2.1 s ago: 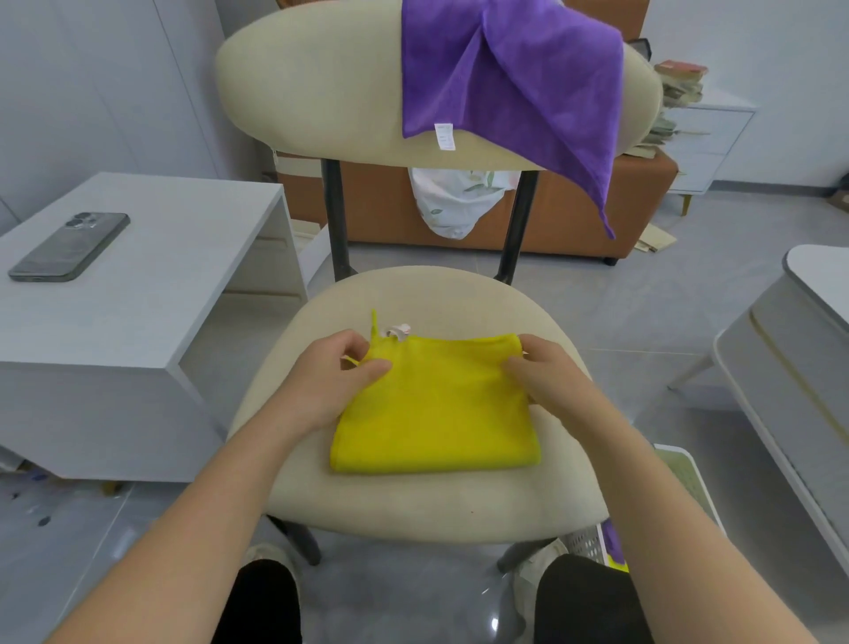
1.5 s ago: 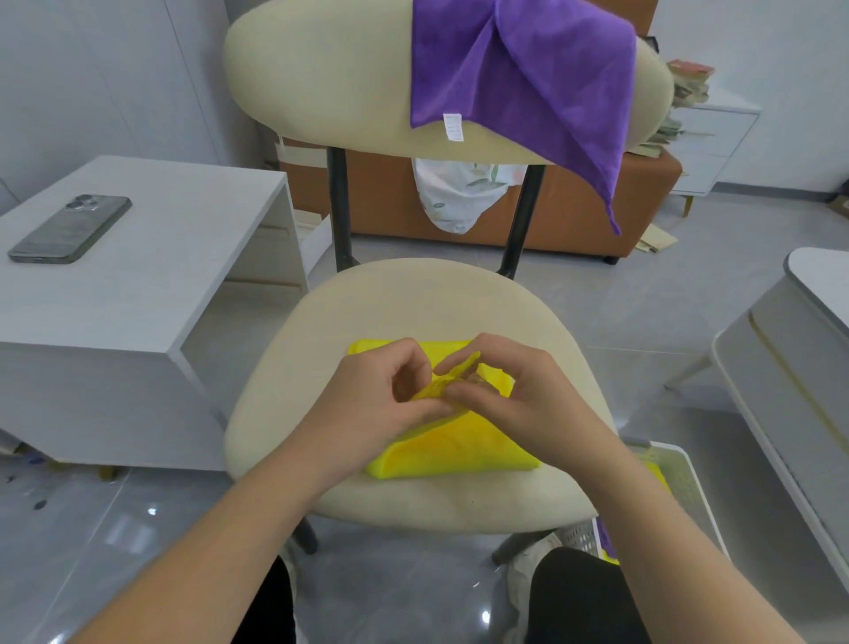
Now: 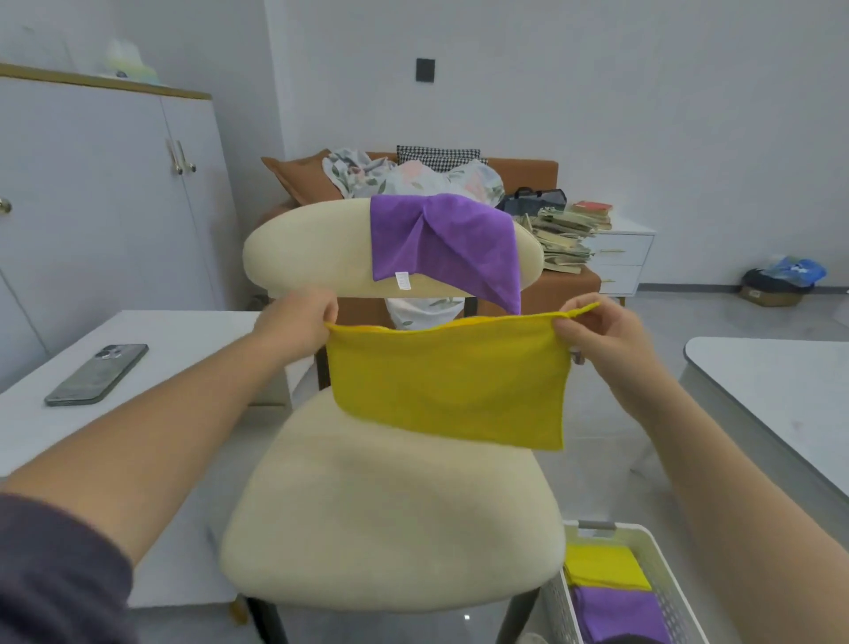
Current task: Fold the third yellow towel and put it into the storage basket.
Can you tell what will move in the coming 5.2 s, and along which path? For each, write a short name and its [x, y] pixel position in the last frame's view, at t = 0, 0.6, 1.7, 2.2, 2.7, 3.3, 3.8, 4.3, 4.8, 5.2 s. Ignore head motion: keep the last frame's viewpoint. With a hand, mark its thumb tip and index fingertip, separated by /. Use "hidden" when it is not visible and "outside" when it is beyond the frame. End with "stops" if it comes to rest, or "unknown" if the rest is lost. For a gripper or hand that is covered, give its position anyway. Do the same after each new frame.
yellow towel: [448, 378] [435, 455] [426, 484] [414, 487] [414, 480] [409, 476] [404, 480] [402, 482] [408, 481] [423, 481]
left hand: [316, 328]/[329, 329] [346, 417]/[351, 417] [385, 570]/[386, 563] [358, 518]/[352, 498] [351, 437]/[345, 411] [353, 437]/[332, 432] [356, 475]/[346, 488] [353, 501]/[337, 492] [402, 466]/[388, 428] [400, 472]/[386, 434]
right hand: [554, 323]/[560, 320] [394, 532]/[389, 514] [450, 597]/[433, 517] [492, 518]/[487, 524] [470, 441]/[471, 456] [465, 412]/[481, 405] [406, 465]/[417, 433] [405, 464]/[416, 433] [417, 445]/[427, 413] [452, 458]/[465, 431]

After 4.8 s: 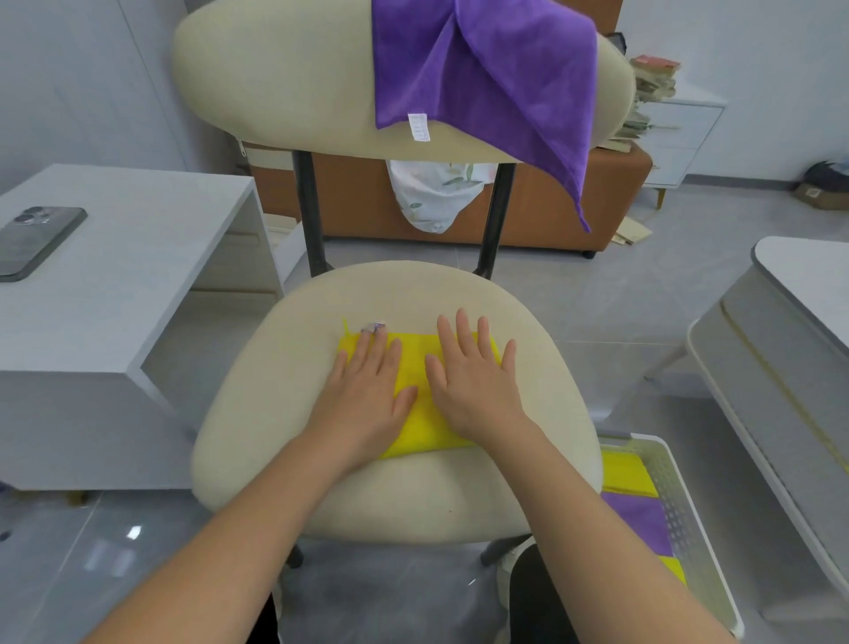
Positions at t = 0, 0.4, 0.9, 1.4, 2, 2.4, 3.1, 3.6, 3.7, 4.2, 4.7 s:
yellow towel: [417, 393] [435, 394] [423, 385] [431, 414] [432, 408] [433, 411] [433, 450] [438, 395] [437, 390] [431, 394] [446, 386]
left hand: [410, 376]/[393, 329] [407, 382]/[389, 336] [408, 380]/[402, 342] [407, 502]/[405, 452] [407, 464]/[398, 439] [358, 446]/[362, 383] [360, 476]/[397, 429] [380, 373]/[370, 393] [380, 362]/[366, 387] [365, 375]/[348, 355] [449, 388]/[427, 348]
right hand: [430, 353]/[443, 312] [471, 369]/[488, 336] [469, 400]/[438, 365] [510, 441]/[458, 396] [459, 474]/[438, 416] [476, 462]/[444, 419] [476, 523]/[456, 438] [492, 375]/[508, 410] [490, 364]/[505, 398] [483, 364]/[497, 357] [498, 346]/[489, 347]

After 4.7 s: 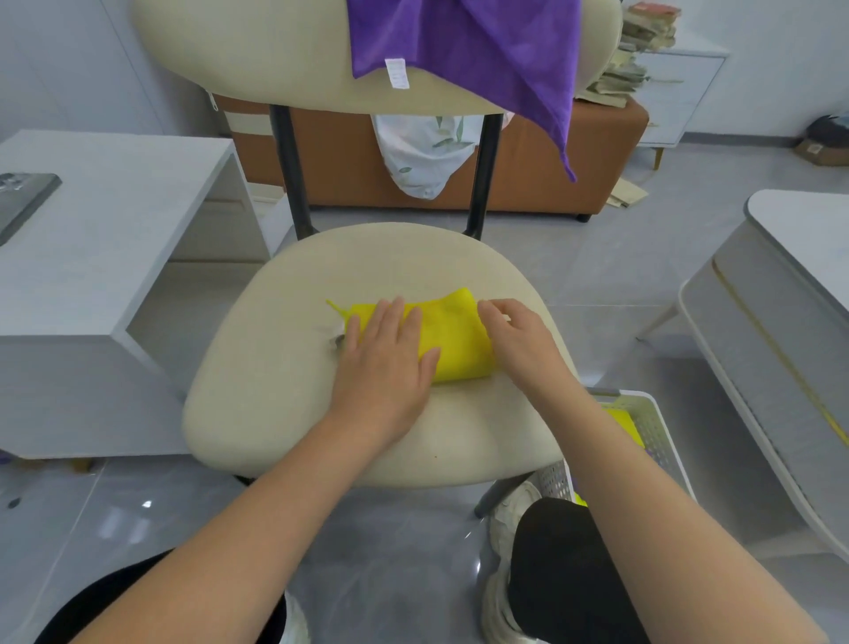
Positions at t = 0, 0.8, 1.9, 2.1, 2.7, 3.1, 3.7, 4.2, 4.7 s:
yellow towel: [431, 340] [434, 350] [442, 324] [437, 330] [450, 330] [673, 377] [634, 490] [654, 495] [654, 495]
left hand: [433, 340]/[412, 304] [421, 333]/[412, 296] [387, 302]/[394, 305] [389, 317]/[396, 316] [413, 320]/[406, 310] [633, 369]/[606, 359] [597, 477]/[584, 464] [627, 421]/[622, 405] [500, 256]/[505, 245]
right hand: [482, 299]/[475, 301] [454, 351]/[463, 312] [488, 294]/[475, 301] [494, 292]/[479, 314] [502, 317]/[498, 320] [710, 386]/[698, 368] [674, 502]/[669, 493] [693, 425]/[691, 418] [556, 246]/[551, 231]

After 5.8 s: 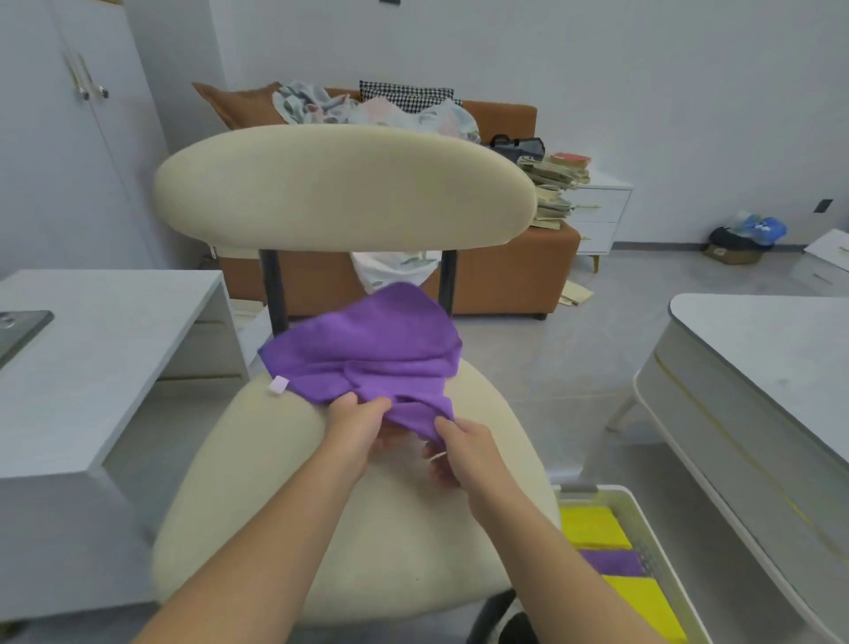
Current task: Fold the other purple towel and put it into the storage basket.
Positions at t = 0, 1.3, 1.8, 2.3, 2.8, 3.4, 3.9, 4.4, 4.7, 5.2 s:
purple towel: [371, 352] [366, 412] [366, 413] [364, 434] [389, 466] [381, 454] stops
left hand: [389, 402]/[389, 398] [361, 452]/[389, 428] [371, 476]/[405, 449] [365, 445]/[334, 479] [357, 452]/[316, 425] [351, 427]/[330, 389] [308, 466]/[296, 428] [366, 601]/[350, 560] [367, 520]/[370, 489] [320, 483]/[285, 447]
right hand: [438, 426]/[422, 440] [428, 436]/[404, 404] [428, 434]/[399, 408] [460, 429]/[465, 432] [446, 425]/[456, 441] [411, 438]/[430, 398] [461, 447]/[463, 417] [404, 558]/[399, 526] [413, 514]/[400, 468] [409, 494]/[412, 445]

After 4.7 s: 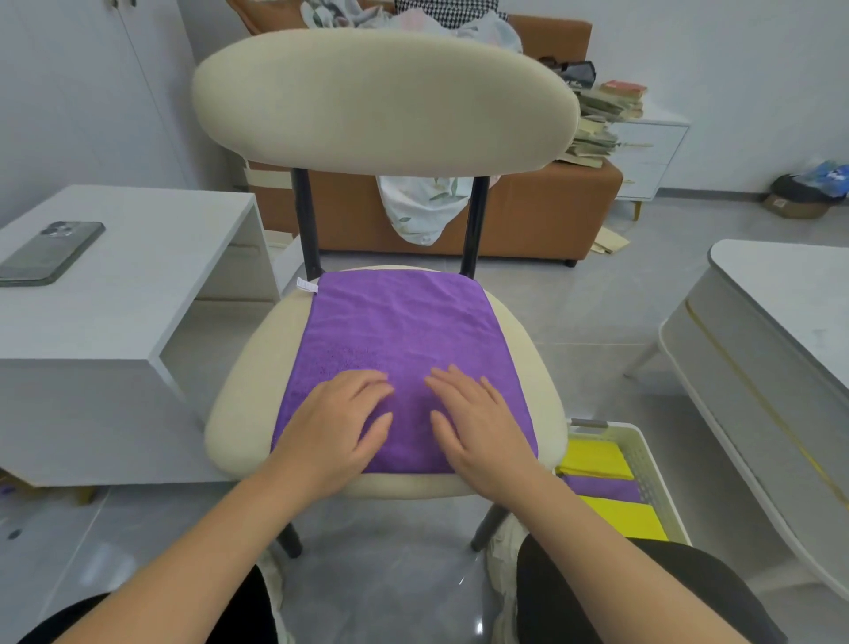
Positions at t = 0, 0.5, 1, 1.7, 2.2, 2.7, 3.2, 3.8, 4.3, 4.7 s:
purple towel: [403, 365] [403, 365] [403, 365] [403, 365] [405, 356] [403, 345] [404, 369] [399, 396] [392, 378] [387, 378]
left hand: [390, 414]/[393, 392] [348, 386]/[317, 354] [317, 373]/[318, 340] [392, 481]/[377, 449] [323, 426]/[351, 408] [296, 355]/[304, 355] [292, 373]/[287, 389] [286, 346]/[289, 365] [282, 326]/[285, 341] [281, 327]/[273, 322]
right hand: [431, 411]/[421, 377] [429, 398]/[433, 361] [362, 375]/[371, 337] [439, 409]/[436, 388] [478, 431]/[448, 399] [510, 370]/[498, 363] [516, 364]/[507, 368] [508, 342]/[495, 349] [486, 312]/[478, 323] [481, 313]/[484, 307]

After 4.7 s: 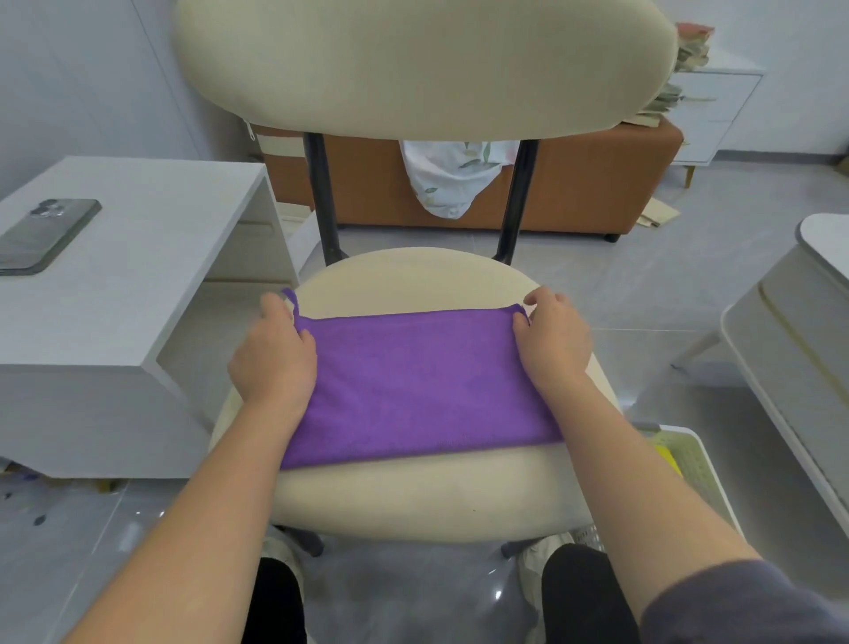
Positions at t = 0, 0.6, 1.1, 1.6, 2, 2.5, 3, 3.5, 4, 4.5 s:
purple towel: [417, 385] [424, 386] [436, 371] [439, 367] [439, 367] [441, 362] [446, 367] [463, 389] [452, 384] [450, 372]
left hand: [294, 326]/[285, 320] [397, 356]/[384, 316] [391, 333]/[361, 290] [442, 457]/[446, 380] [434, 495]/[422, 442] [428, 443]/[419, 438] [392, 432]/[396, 424] [336, 442]/[357, 442] [369, 332]/[380, 344] [369, 320]/[360, 313]
right hand: [528, 309]/[530, 301] [440, 344]/[448, 313] [462, 367]/[480, 331] [491, 380]/[505, 340] [540, 358]/[560, 323] [445, 457]/[428, 425] [454, 481]/[432, 419] [528, 478]/[471, 449] [533, 355]/[527, 369] [518, 328]/[523, 328]

